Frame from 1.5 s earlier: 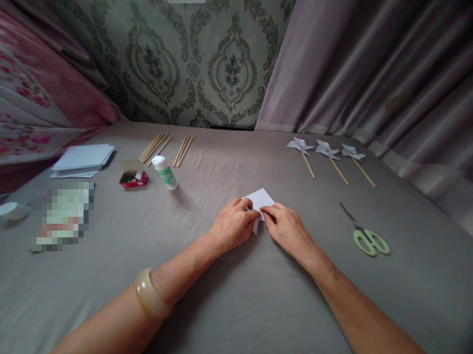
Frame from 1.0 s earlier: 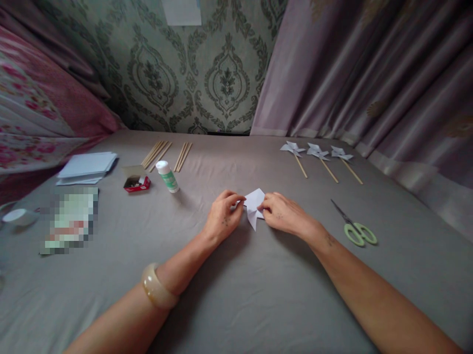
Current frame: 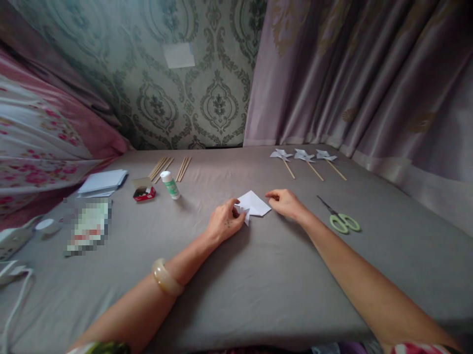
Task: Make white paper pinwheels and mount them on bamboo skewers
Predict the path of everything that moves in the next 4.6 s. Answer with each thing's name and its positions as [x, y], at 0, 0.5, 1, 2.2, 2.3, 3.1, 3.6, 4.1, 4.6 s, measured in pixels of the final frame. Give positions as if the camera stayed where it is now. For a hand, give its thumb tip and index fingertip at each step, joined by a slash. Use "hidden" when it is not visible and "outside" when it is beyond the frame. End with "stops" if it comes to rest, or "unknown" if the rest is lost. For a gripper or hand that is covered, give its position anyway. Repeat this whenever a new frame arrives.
left hand: [243, 213]/[241, 204] [234, 206]/[238, 198] [245, 190]/[250, 187] [252, 208]/[252, 209] [252, 208]/[253, 210] [248, 201]/[251, 202] [244, 199]/[248, 199] [248, 205]/[252, 206] [251, 207]/[253, 209]
right hand: [269, 202]/[262, 198] [271, 212]/[264, 206] [272, 219]/[267, 221] [265, 210]/[257, 210] [265, 210]/[257, 210] [266, 209]/[255, 207] [271, 205]/[263, 204] [267, 212]/[260, 214] [268, 212]/[261, 214]

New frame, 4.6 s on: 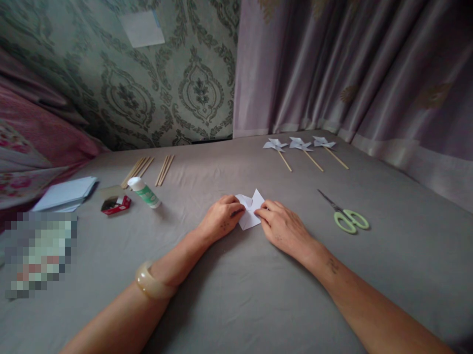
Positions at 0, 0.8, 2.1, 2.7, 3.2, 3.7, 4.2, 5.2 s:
white paper pinwheel without a stick: [250, 209] [250, 210] [245, 225] [249, 218] [252, 212] stops
white and green glue bottle: [145, 193] [145, 193] [145, 193] [151, 182] [274, 198] [256, 196] stops
right hand: [263, 216]/[255, 218] [263, 217]/[251, 212] [172, 198]/[170, 180] [144, 195]/[149, 188] [270, 203]/[270, 195] [255, 203]/[252, 192] [253, 204]/[246, 195] [257, 201]/[248, 194]

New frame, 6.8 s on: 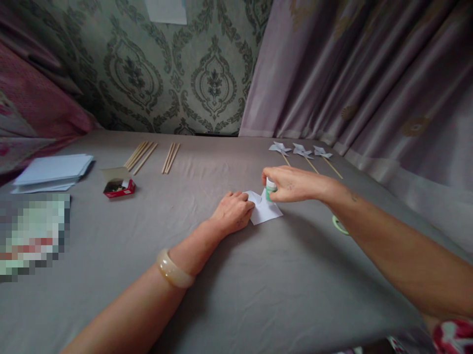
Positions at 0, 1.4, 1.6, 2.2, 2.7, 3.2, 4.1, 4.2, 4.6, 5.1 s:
white paper pinwheel without a stick: [261, 208] [261, 197] [260, 199] [259, 205] stops
white and green glue bottle: [270, 190] [160, 185] stops
right hand: [273, 194]/[265, 187] [168, 197]/[165, 182] [217, 185]/[215, 176] [259, 223]/[258, 220] [261, 220]/[259, 224] [263, 211]/[262, 217] [263, 208]/[263, 213] stops

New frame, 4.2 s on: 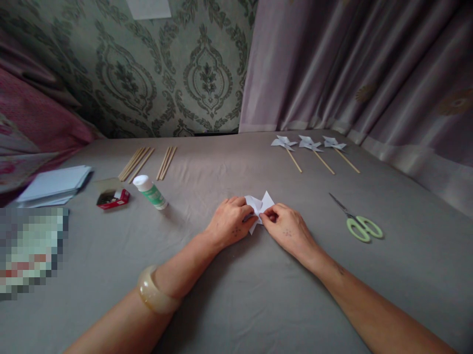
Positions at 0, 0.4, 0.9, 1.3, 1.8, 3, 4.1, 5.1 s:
left hand: [254, 218]/[251, 219] [256, 219]/[252, 219] [256, 219]/[251, 218] [256, 219]/[251, 219] [256, 220]/[250, 219] [272, 233]/[268, 226] [255, 218]/[261, 220] [254, 218]/[261, 219]
right hand: [264, 214]/[263, 219] [263, 214]/[263, 219] [263, 214]/[263, 218] [263, 214]/[259, 215] [263, 215]/[256, 215] [270, 216]/[262, 219] [281, 204]/[269, 195] [265, 201]/[261, 206]

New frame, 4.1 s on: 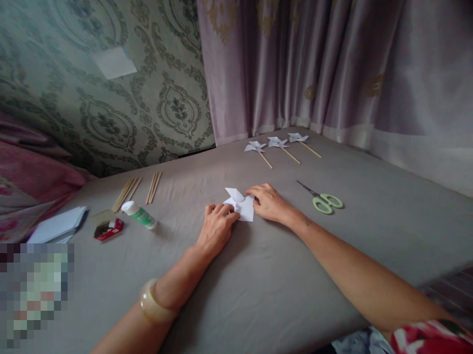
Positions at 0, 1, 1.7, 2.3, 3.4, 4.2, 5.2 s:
white paper pinwheel without a stick: [239, 205] [238, 205] [238, 208] [245, 226] [247, 223] stops
left hand: [233, 217]/[241, 219] [233, 218]/[241, 217] [223, 212]/[233, 204] [238, 220]/[243, 221] [243, 229]/[240, 233] stops
right hand: [256, 200]/[245, 195] [240, 201]/[240, 206] [238, 206]/[238, 212] [248, 222]/[251, 227] [255, 229]/[257, 234] [256, 245]/[255, 238] [259, 239]/[260, 241]

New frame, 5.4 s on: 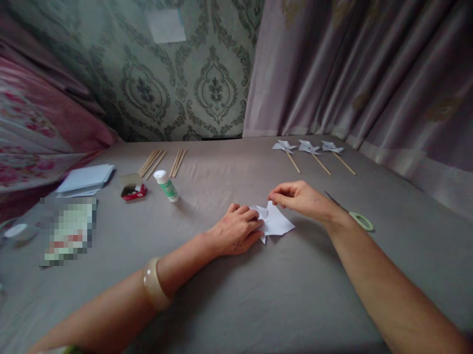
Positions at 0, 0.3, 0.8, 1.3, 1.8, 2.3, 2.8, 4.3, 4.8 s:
white and green glue bottle: [166, 186] [166, 186] [193, 172] [289, 212] [273, 216] [268, 216] [266, 218] [304, 188] [305, 188]
right hand: [267, 198]/[266, 204] [201, 193]/[198, 180] [187, 185]/[189, 183] [289, 216]/[283, 208] [278, 217]/[276, 218] [273, 216]/[269, 220] [270, 211]/[267, 221] [297, 203]/[303, 196] [271, 227]/[272, 231]

